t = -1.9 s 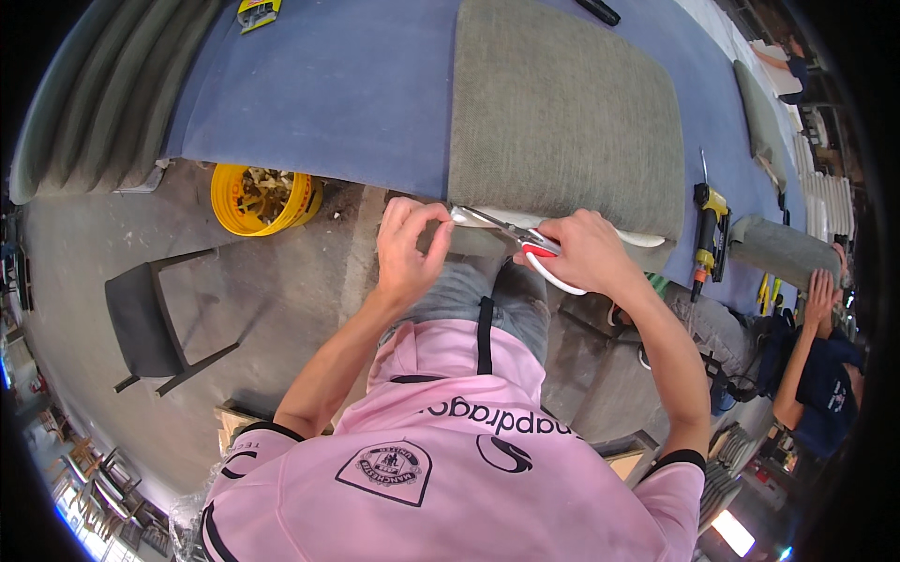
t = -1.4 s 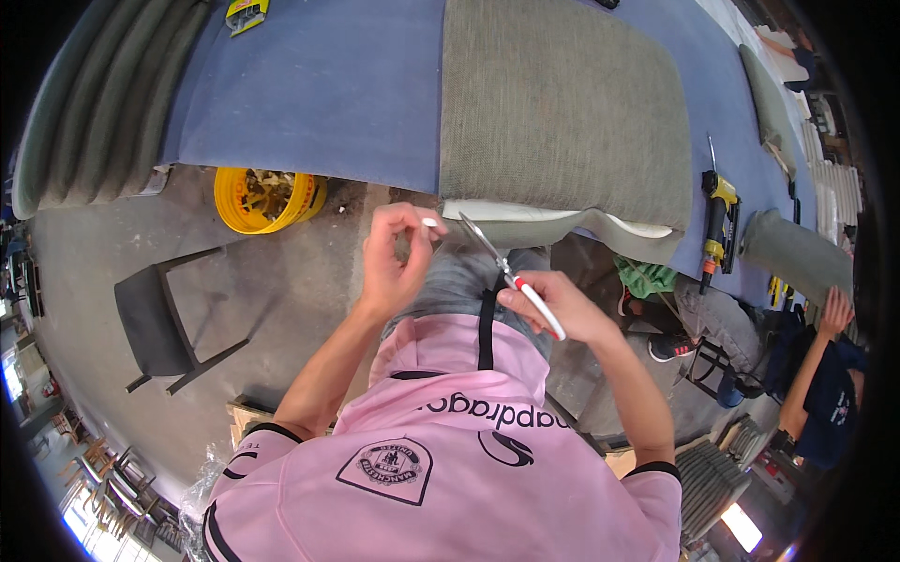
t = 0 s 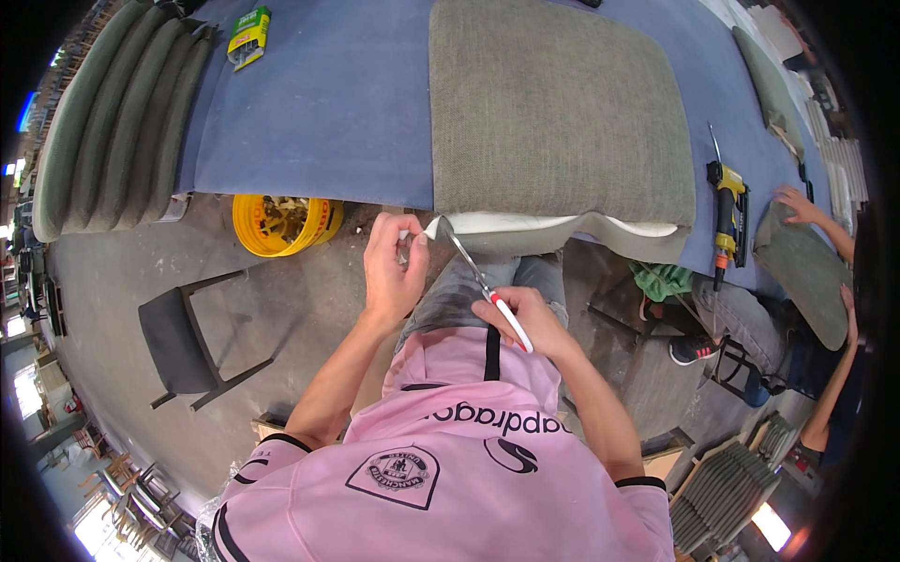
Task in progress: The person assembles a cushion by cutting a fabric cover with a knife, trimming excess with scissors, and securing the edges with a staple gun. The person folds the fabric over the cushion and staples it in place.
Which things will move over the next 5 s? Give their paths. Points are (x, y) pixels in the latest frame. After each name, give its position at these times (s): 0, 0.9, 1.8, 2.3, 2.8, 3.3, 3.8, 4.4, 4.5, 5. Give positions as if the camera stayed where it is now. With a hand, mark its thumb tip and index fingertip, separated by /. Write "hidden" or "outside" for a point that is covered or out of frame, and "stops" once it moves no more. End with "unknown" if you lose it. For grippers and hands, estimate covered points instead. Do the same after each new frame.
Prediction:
grey-green fabric-covered cushion: (557, 121) (560, 119) (560, 117) (568, 116) (564, 115) (564, 115) (562, 117) (564, 115) (565, 114) (576, 128)
red and white scissors: (489, 292) (502, 331) (455, 319) (452, 298) (462, 289) (475, 290) (472, 289) (465, 267) (464, 263) (615, 285)
small fabric and foam scraps: (405, 242) (420, 261) hidden hidden (393, 274) (409, 220) (404, 229) (406, 226) (406, 226) hidden
left hand: (418, 241)/(415, 233) (442, 260)/(434, 274) (432, 261)/(419, 276) (426, 260)/(413, 273) (409, 261)/(398, 272) (412, 228)/(419, 218) (425, 220)/(418, 216) (425, 220)/(419, 215) (425, 221)/(419, 216) (274, 238)/(255, 216)
right hand: (473, 308)/(497, 325) (498, 330)/(491, 370) (446, 319)/(451, 357) (459, 290)/(452, 340) (472, 286)/(469, 334) (474, 301)/(472, 336) (465, 299)/(474, 331) (459, 276)/(471, 307) (457, 273)/(471, 303) (618, 300)/(623, 276)

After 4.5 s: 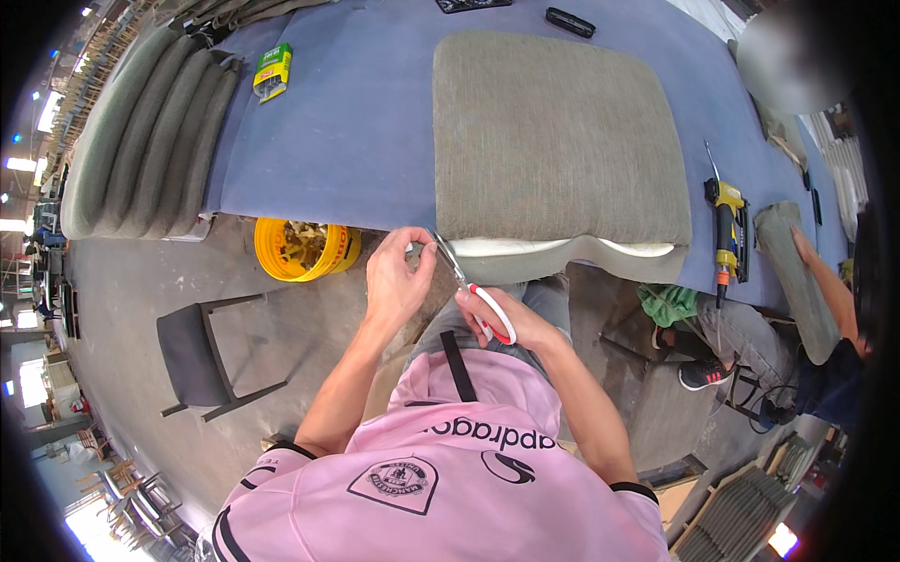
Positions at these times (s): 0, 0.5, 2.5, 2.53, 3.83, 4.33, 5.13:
grey-green fabric-covered cushion: (557, 145) (568, 157) (675, 241) (677, 247) (671, 271) (668, 266) (633, 330)
red and white scissors: (467, 288) (618, 307) (708, 207) stops
left hand: (429, 247)/(424, 243) (293, 261)/(276, 239) (809, 275)/(833, 278) (810, 283)/(832, 282) (792, 363)/(801, 380) (787, 379)/(803, 365) (785, 362)/(787, 344)
right hand: (458, 296)/(472, 325) (613, 320)/(618, 296) (785, 285)/(806, 248) (785, 283)/(805, 248) (784, 356)/(794, 342) (797, 382)/(782, 327) (774, 378)/(813, 300)

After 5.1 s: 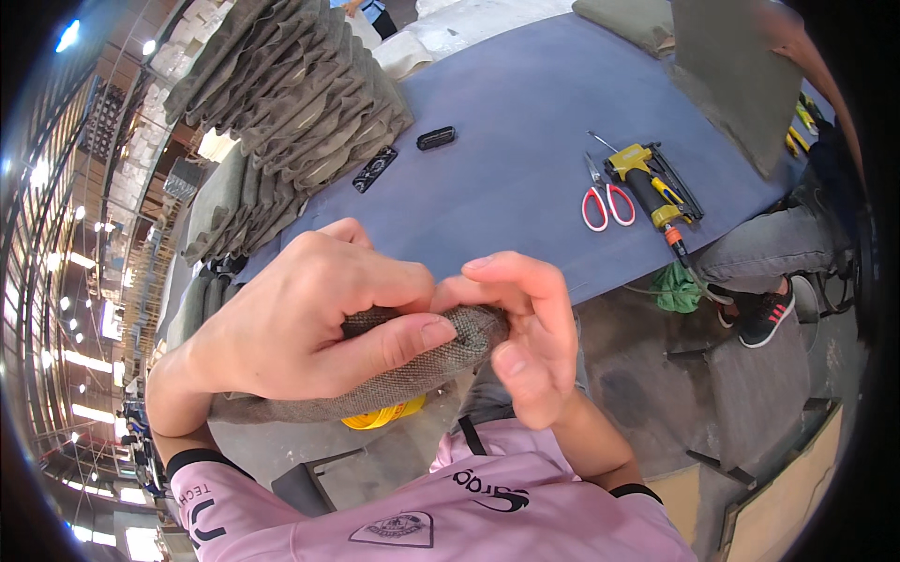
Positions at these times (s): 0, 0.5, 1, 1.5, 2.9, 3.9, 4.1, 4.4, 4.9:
grey-green fabric-covered cushion: (387, 372) (356, 345) (345, 279) (334, 274) (332, 285) (344, 277) (342, 286) (345, 281) (347, 275)
yellow and black staple gun: (651, 190) (651, 190) (650, 181) (584, 208) stops
yellow and blue screwdriver: (612, 148) (612, 148) (612, 148) (644, 203) (620, 242) (433, 2) (383, 80) (436, 51) hidden
left hand: (427, 345)/(374, 340) (428, 284)/(411, 326) (433, 165)/(413, 211) (424, 161)/(417, 212) (424, 173)/(429, 224) (429, 166)/(469, 201) (429, 177)/(482, 190) (439, 171)/(470, 203) (442, 176)/(467, 213)
right hand: (480, 356)/(476, 262) (553, 260)/(547, 243) (640, 201)/(660, 193) (656, 197)/(667, 195) (743, 252)/(736, 229) outside outside/(372, 8) outside unknown

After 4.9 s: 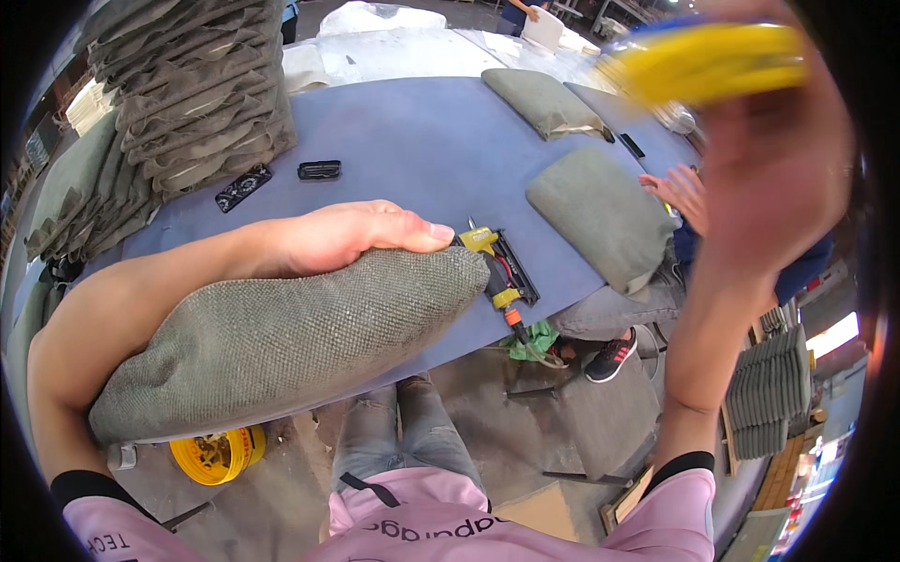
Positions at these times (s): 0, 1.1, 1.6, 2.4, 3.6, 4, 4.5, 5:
grey-green fabric-covered cushion: (288, 341) (291, 363) (321, 377) (344, 397) (376, 516) (395, 493) (323, 413) (325, 401)
yellow and black staple gun: (499, 274) (499, 274) (499, 274) (499, 274) (499, 274) (498, 272) (535, 316) (482, 409)
yellow and blue screwdriver: (731, 59) (588, 127) (725, 192) (625, 336) (542, 223) (536, 257) stops
left hand: (447, 246)/(439, 284) (445, 268)/(432, 293) (454, 276)/(393, 321) (453, 304)/(362, 314) (512, 461)/(453, 468) (491, 433)/(458, 437) (433, 370)/(418, 372) (435, 367)/(418, 372)

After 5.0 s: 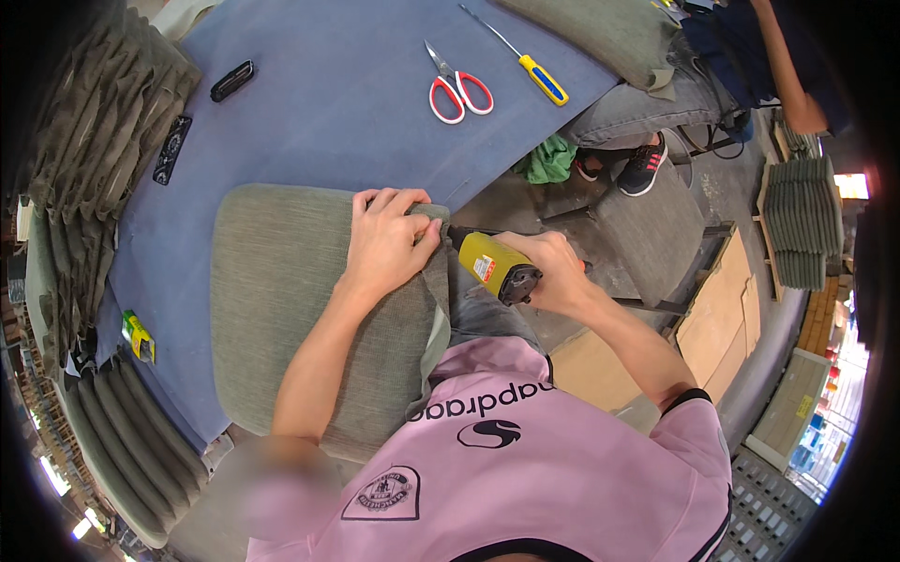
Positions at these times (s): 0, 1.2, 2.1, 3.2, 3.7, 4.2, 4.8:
yellow and black staple gun: (503, 266) (479, 90) (470, 77) stops
right hand: (503, 284)/(491, 250) (434, 117)/(453, 70) (421, 139)/(434, 107) (423, 142)/(423, 138) stops

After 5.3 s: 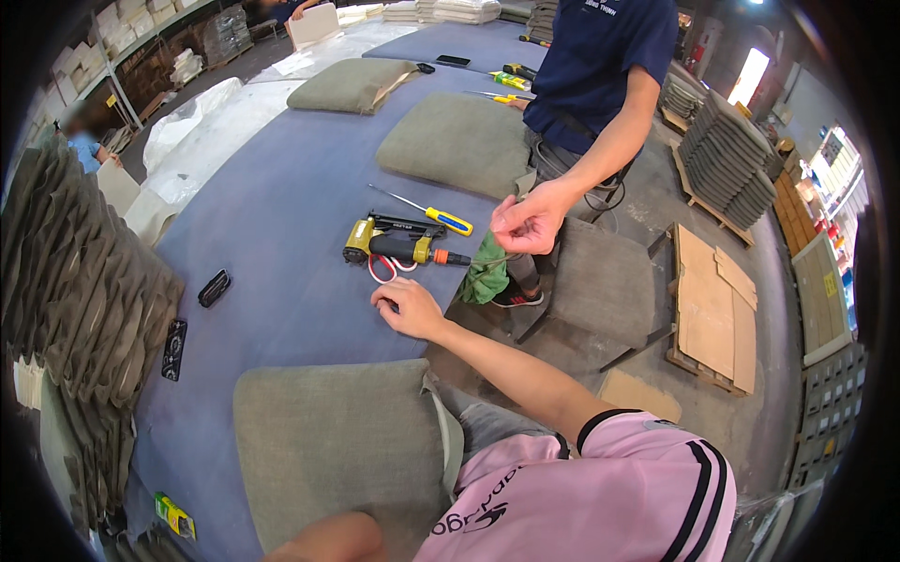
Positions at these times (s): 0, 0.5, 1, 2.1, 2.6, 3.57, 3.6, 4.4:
grey-green fabric-covered cushion: (345, 452) (345, 452) (345, 452) (345, 452) (344, 454) (335, 486) (333, 481) (323, 530)
right hand: (383, 307)/(379, 302) (409, 297)/(406, 284) (521, 408)/(524, 400) (453, 430)/(466, 394) (456, 426)/(457, 398) (465, 409)/(463, 382) (466, 403)/(464, 378) (415, 305)/(391, 317)

